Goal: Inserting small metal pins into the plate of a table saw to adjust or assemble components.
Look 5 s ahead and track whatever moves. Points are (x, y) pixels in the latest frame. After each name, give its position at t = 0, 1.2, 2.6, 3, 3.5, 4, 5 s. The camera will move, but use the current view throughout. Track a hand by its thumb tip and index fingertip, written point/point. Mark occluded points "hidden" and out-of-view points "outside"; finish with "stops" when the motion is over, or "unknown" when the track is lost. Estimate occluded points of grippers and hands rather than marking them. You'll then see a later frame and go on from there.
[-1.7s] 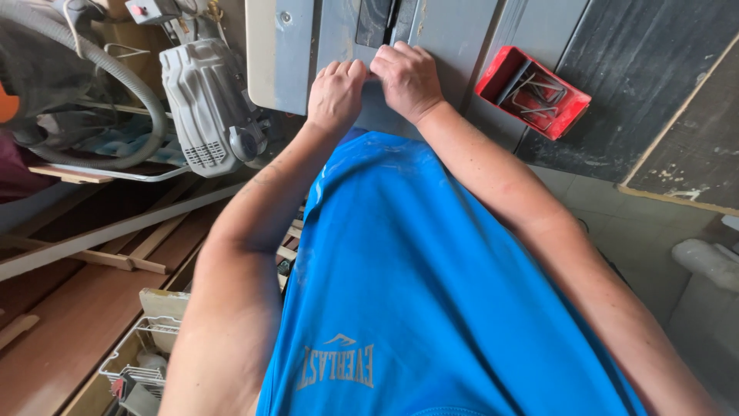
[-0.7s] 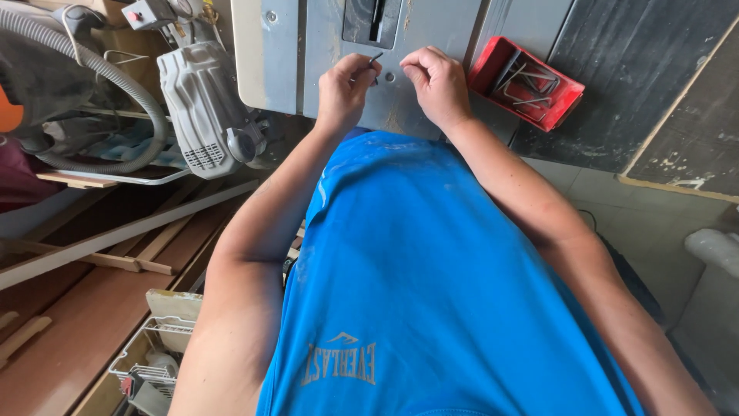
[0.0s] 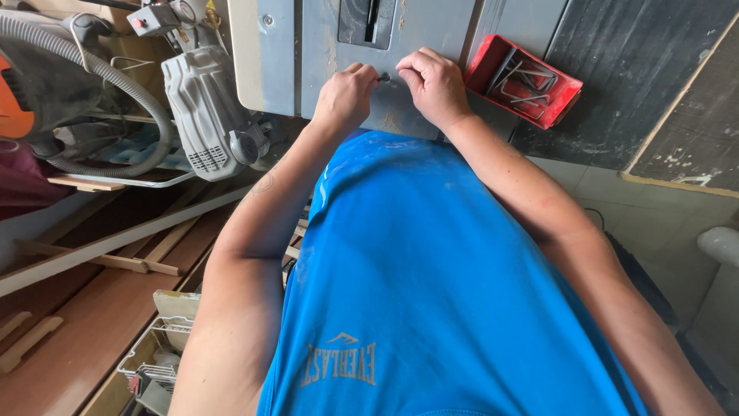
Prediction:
right hand: (400, 65)/(401, 70) (386, 64)/(385, 71) (393, 66)/(389, 69) (391, 67)/(386, 69) (388, 70)/(388, 73) (391, 64)/(388, 75) (384, 71)/(383, 77)

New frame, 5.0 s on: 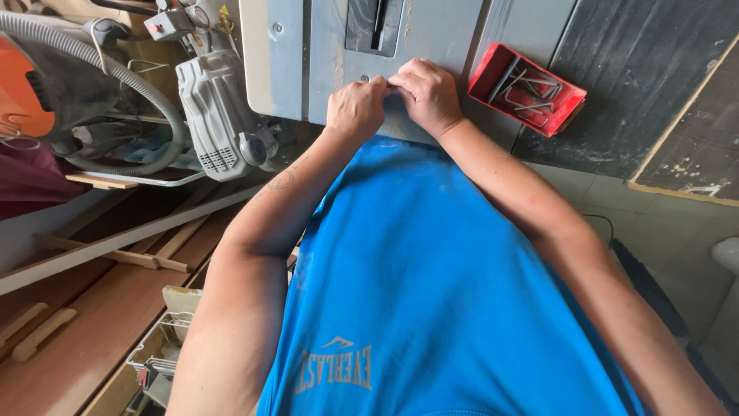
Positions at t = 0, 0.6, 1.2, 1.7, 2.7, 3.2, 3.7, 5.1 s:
thin black hex key: hidden hidden hidden (398, 75) (398, 80) (403, 84) (411, 89) (405, 108)
left hand: (384, 89)/(376, 97) (385, 89)/(377, 104) (392, 91)/(379, 104) (403, 93)/(404, 96) (391, 82)/(392, 81) (391, 80)/(396, 75) (413, 78)/(410, 62) (420, 114)/(417, 109)
right hand: (392, 77)/(390, 82) (399, 71)/(393, 85) (402, 77)/(402, 81) (403, 100)/(404, 101) (409, 93)/(420, 105) (412, 90)/(411, 93) (538, 92)/(522, 104) (438, 91)/(439, 93)

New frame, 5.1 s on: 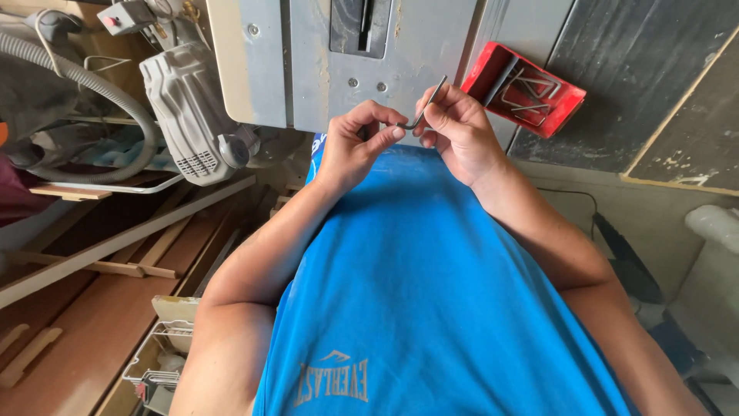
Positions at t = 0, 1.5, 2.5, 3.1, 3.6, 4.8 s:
larger steel hex key: (427, 105) (378, 85) (377, 86) (377, 88) (376, 88) (412, 105)
left hand: (407, 130)/(403, 124) (371, 83)/(371, 91) (372, 91)/(361, 98) (374, 92)/(360, 100) (374, 91)/(358, 100) (490, 101)/(496, 63)
right hand: (425, 105)/(426, 106) (401, 103)/(403, 103) (402, 110)/(403, 109) (402, 110)/(402, 108) (407, 114)/(408, 114) (465, 152)/(477, 146)

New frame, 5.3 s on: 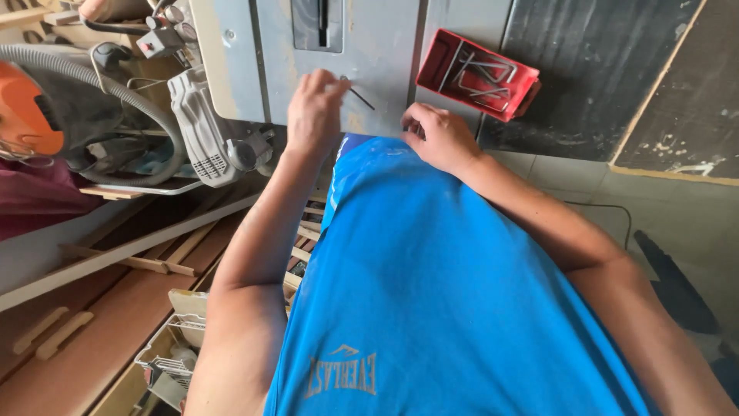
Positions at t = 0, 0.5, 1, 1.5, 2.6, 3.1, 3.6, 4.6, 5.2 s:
larger steel hex key: (359, 96) (356, 55) (339, 93) (339, 101) (320, 72) (324, 87) (322, 89) (321, 84) (316, 79)
left hand: (332, 92)/(349, 81) (360, 61)/(352, 25) (340, 113)/(331, 117) (343, 76)/(337, 85) (315, 76)/(309, 78) (311, 81)/(310, 91) (310, 83)/(312, 91) (330, 86)/(319, 87) (319, 93)/(299, 66)
right hand: (403, 135)/(407, 127) (383, 134)/(388, 125) (385, 129)/(386, 120) (384, 128)/(388, 122) (330, 64)/(316, 41) (328, 90)/(325, 89) (332, 97)/(332, 91) (325, 94)/(334, 100) (340, 74)/(342, 89)

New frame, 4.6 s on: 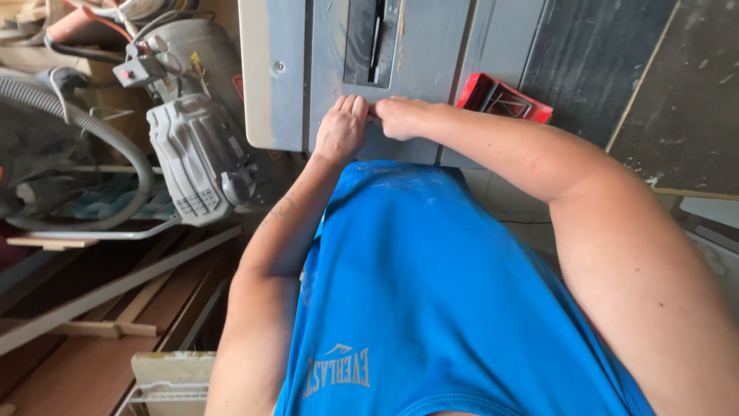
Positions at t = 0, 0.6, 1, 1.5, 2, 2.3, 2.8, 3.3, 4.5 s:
larger steel hex key: (372, 112) (358, 109) (362, 107) (358, 107) (361, 105) (353, 106) (363, 114) (359, 102) (346, 109)
left hand: (372, 115)/(360, 116) (363, 121)/(349, 96) (354, 126)/(349, 114) (351, 123)/(357, 117) (363, 103)/(375, 85) (355, 107)/(337, 99) (379, 143)/(374, 145) (354, 61)/(354, 61) (329, 101)/(318, 111)
right hand: (379, 121)/(381, 127) (370, 105)/(369, 119) (361, 110)/(376, 123) (375, 95)/(383, 94) (405, 96)/(410, 85) (445, 131)/(448, 129) (456, 135)/(457, 133) (457, 145)/(457, 144) (460, 144)/(463, 146)

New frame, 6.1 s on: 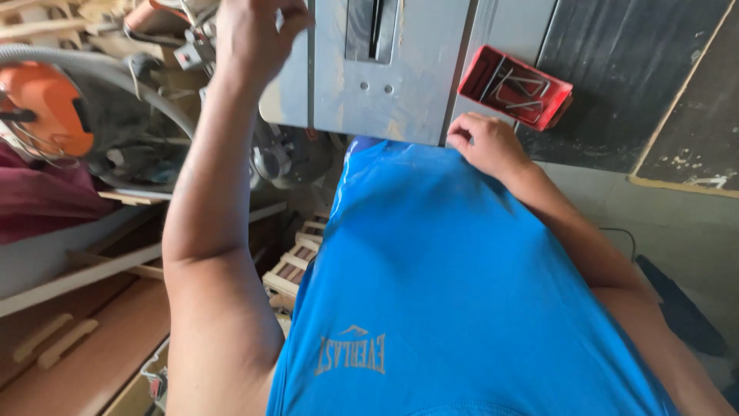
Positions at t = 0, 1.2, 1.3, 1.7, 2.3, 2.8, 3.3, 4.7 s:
left hand: (314, 20)/(310, 24) (374, 96)/(383, 104) (376, 97)/(383, 107) (377, 82)/(385, 93) (385, 88)/(386, 91) (389, 106)/(385, 97) (396, 105)/(399, 108) (718, 309)/(724, 313)
right hand: (451, 136)/(453, 136) (451, 143)/(455, 141) (449, 144)/(453, 141) (452, 142)/(455, 139) (451, 141)/(454, 138) (459, 143)/(458, 139) (469, 148)/(467, 143) (559, 267)/(561, 265)

